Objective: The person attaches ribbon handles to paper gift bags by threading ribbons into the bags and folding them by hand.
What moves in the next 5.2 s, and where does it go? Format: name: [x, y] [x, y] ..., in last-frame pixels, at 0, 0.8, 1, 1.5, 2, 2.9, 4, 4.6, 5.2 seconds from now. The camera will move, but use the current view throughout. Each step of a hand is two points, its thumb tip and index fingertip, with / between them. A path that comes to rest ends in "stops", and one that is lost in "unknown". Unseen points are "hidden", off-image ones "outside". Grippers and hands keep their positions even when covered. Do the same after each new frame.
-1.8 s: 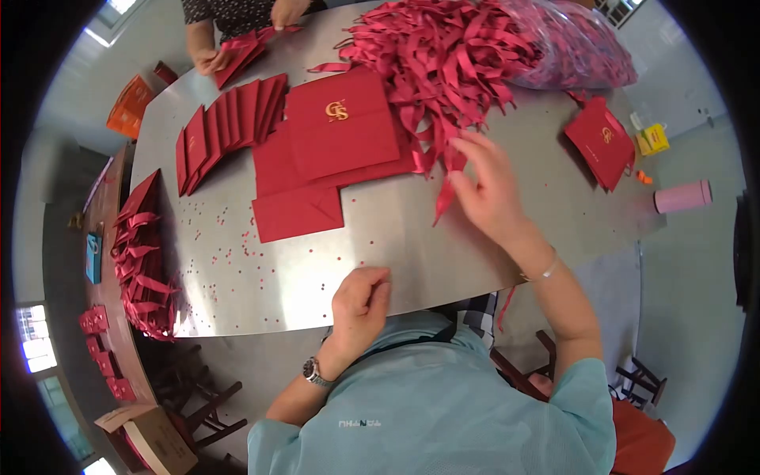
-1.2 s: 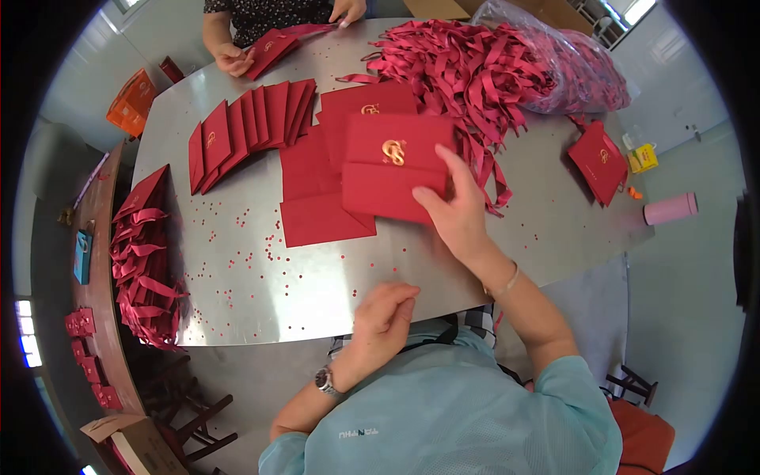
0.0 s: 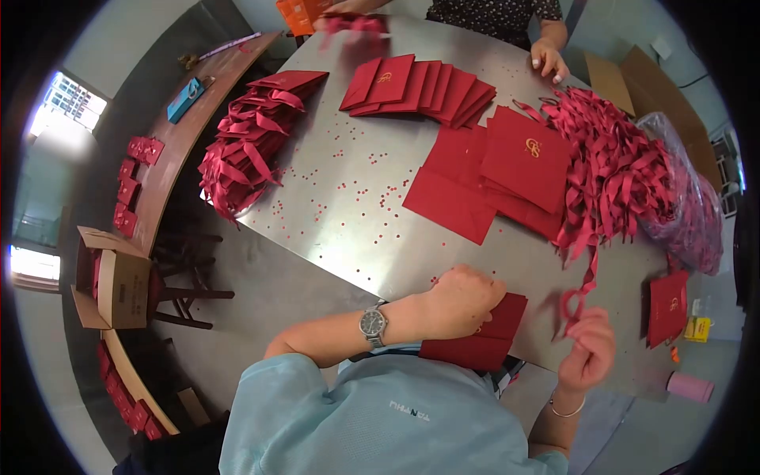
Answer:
red paper gift bag with gold logo: [481, 332] [496, 342] [492, 344] [497, 324] [475, 309] [466, 299] [474, 315] [508, 328] [511, 354]
pink satin ribbon: [575, 304] [571, 326] [570, 332] [567, 345] stops
left hand: [487, 317]/[485, 300] [489, 303]/[496, 290] [487, 302]/[492, 289] [495, 289]/[501, 273] [496, 284]/[494, 263] [504, 287]/[499, 260] [500, 287]/[497, 272] [508, 294]/[514, 279] [532, 323]/[531, 309]
right hand: [579, 339]/[578, 341] [527, 320]/[532, 316] [525, 323]/[530, 320] [554, 296]/[561, 286] [533, 300]/[540, 294] [611, 266]/[620, 270] [467, 377]/[463, 370] [461, 379]/[457, 379] [513, 393]/[507, 390]

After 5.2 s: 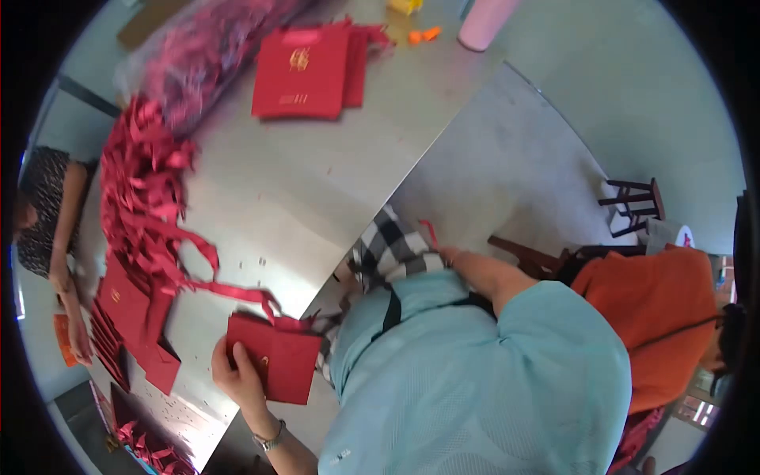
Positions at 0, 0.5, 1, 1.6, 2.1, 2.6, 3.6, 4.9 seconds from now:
red paper gift bag with gold logo: [275, 359] [269, 334] [291, 334] [266, 327] [274, 346] [268, 330] [230, 294] [225, 339]
pink satin ribbon: [259, 298] [259, 298] [259, 298] [259, 298] [259, 298] [259, 298] [259, 298] [251, 221]
small pile of flat red gift bags: [157, 362] [157, 362] [157, 362] [157, 362] [149, 351] [153, 291] [162, 292] [162, 292]
left hand: [236, 343]/[227, 337] [231, 317]/[220, 315] [246, 325]/[238, 321] [240, 312]/[228, 306] [240, 318]/[230, 315] [238, 315]/[226, 308] [202, 285]/[197, 281] [208, 327]/[210, 316]
right hand: [414, 266]/[413, 267] [399, 253]/[394, 253] [459, 187]/[459, 177] [143, 284]/[123, 288] [163, 381]/[148, 369] [172, 324]/[151, 316] [226, 197]/[220, 194] [208, 318]/[209, 316]

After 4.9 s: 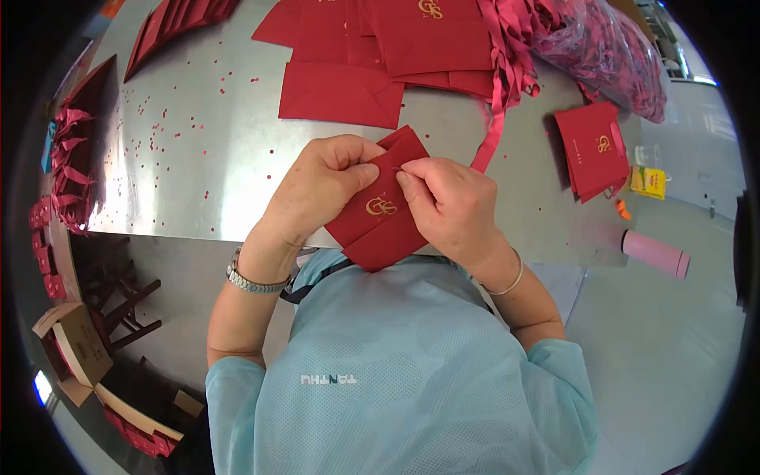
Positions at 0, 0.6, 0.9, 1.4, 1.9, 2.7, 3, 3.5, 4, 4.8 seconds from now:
red paper gift bag with gold logo: [382, 204] [392, 211] [403, 212] [393, 218] [388, 220] [402, 225] [409, 223] [399, 215] [394, 209] [369, 224]
pink satin ribbon: [483, 157] [490, 144] [482, 233] [479, 243] [482, 216] [400, 155] [401, 162] [443, 190] [456, 198] [411, 165]
left hand: [374, 170]/[388, 165] [386, 172]/[400, 163] [379, 172]/[390, 163] [386, 172]/[395, 158] [397, 169]/[410, 157] [353, 194]/[353, 182] [373, 224]/[371, 209] [346, 210]/[347, 204] [340, 197]/[341, 192] [328, 212]/[341, 204]
right hand: [403, 173]/[412, 176] [412, 182]/[420, 179] [403, 171]/[401, 173] [398, 172]/[405, 150] [409, 183]/[417, 164] [418, 189]/[426, 165] [428, 189]/[426, 140] [478, 229]/[474, 176] [546, 283]/[528, 254] [360, 228]/[363, 216]

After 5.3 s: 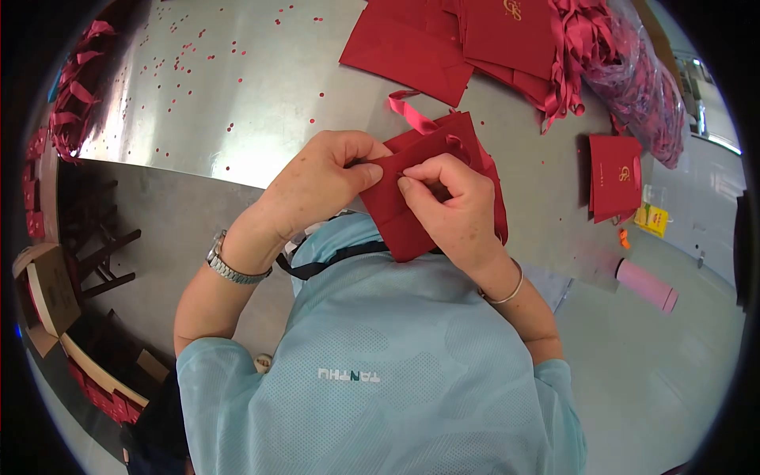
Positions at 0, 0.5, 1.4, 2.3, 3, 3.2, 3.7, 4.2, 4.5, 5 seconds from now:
red paper gift bag with gold logo: [410, 192] [405, 192] [410, 201] [409, 200] [423, 180] [418, 181] [420, 178] [429, 178] [443, 189] [508, 187]
pink satin ribbon: [455, 145] [449, 142] [413, 128] [396, 187] [415, 162] [407, 153] [407, 147] [398, 144] [407, 136] [386, 63]
left hand: [377, 172]/[393, 167] [377, 175]/[390, 164] [380, 182]/[385, 185] [354, 170]/[358, 170] [311, 116]/[316, 115] [296, 87]/[300, 87] [378, 86]/[397, 75] [367, 68]/[369, 60] [394, 141]/[388, 138] [387, 130]/[392, 134]
right hand: [403, 182]/[410, 178] [397, 172]/[408, 174] [380, 205]/[397, 170] [384, 206]/[396, 173] [446, 204]/[476, 152] [442, 211]/[467, 158] [443, 213]/[460, 164] [445, 214]/[462, 166] [441, 225]/[456, 176] [517, 226]/[542, 202]

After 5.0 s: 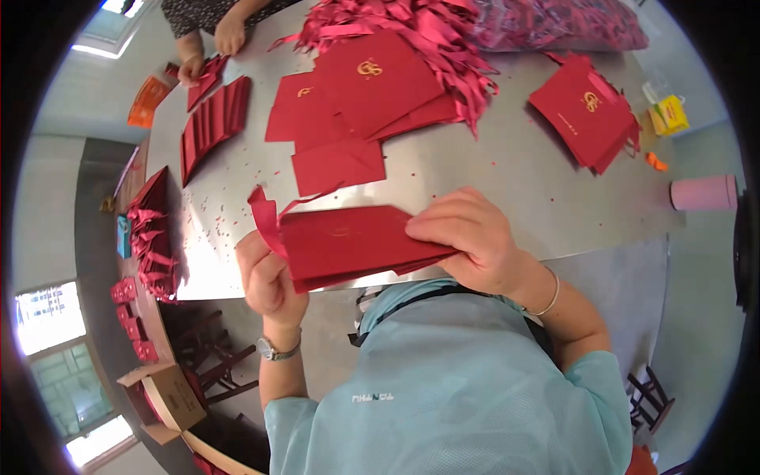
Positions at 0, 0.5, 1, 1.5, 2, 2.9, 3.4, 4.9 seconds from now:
red paper gift bag with gold logo: [356, 243] [357, 189] [365, 196] [353, 207] [341, 197] [402, 232] [415, 241] [392, 261]
pink satin ribbon: [267, 223] [281, 175] [298, 189] [290, 190] [281, 183] [412, 164] [421, 171] [384, 194]
pink satin ribbon: hidden hidden hidden hidden hidden [508, 136] [505, 132] [436, 183]
left hand: [293, 249]/[288, 253] [283, 216]/[281, 195] [312, 201]/[304, 181] [292, 253]/[274, 240] [309, 197]/[295, 182] [377, 203]/[381, 187] [394, 207]/[391, 194] [373, 232]/[382, 227]
right hand: [427, 253]/[415, 228] [429, 211]/[405, 197] [432, 204]/[394, 194] [443, 220]/[421, 209] [389, 151]/[374, 142] [504, 124]/[499, 118] [545, 165]/[528, 154] [392, 235]/[400, 234]

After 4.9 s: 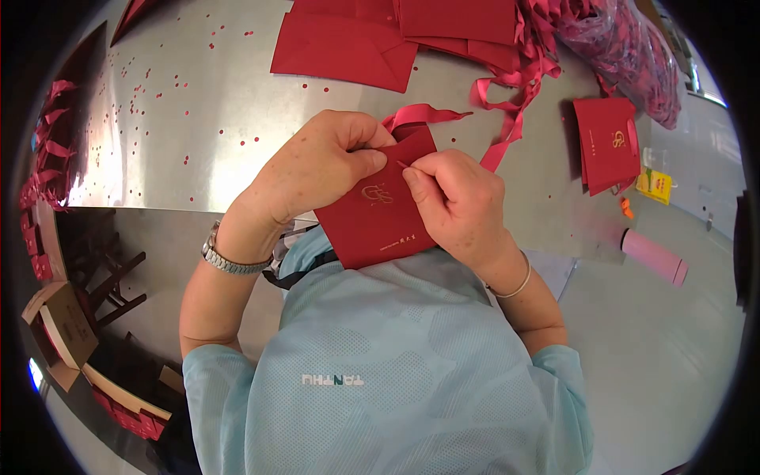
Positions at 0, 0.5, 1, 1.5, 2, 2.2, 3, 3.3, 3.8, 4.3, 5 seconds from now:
red paper gift bag with gold logo: [380, 202] [382, 209] [358, 210] [367, 207] [375, 205] [382, 208] [375, 196] [382, 189] [405, 219] [421, 211] [385, 187]
pink satin ribbon: [416, 115] [415, 114] [400, 115] [399, 117] [407, 113] [419, 118] [414, 108] [418, 102] hidden hidden [385, 92]
pink satin ribbon: [501, 140] [498, 135] [499, 128] [400, 165] [419, 163] [431, 168] [458, 166] [485, 179] [453, 212] [457, 213] [493, 99]
left hand: [377, 158]/[387, 154] [378, 165]/[389, 155] [365, 160]/[379, 160] [335, 121]/[341, 127] [313, 161]/[320, 144] [328, 194]/[338, 165] [313, 176]/[309, 172] [323, 164]/[323, 157] [346, 226]/[368, 210] [362, 269]/[375, 248] [320, 177]/[326, 167]
right hand: [407, 173]/[421, 176] [403, 163]/[424, 173] [389, 179]/[419, 177] [401, 180]/[405, 135] [413, 177]/[412, 133] [423, 181]/[424, 141] [500, 193]/[499, 150] [558, 272]/[558, 227] [418, 194]/[416, 155] [397, 152]/[390, 150] [570, 156]/[560, 125]

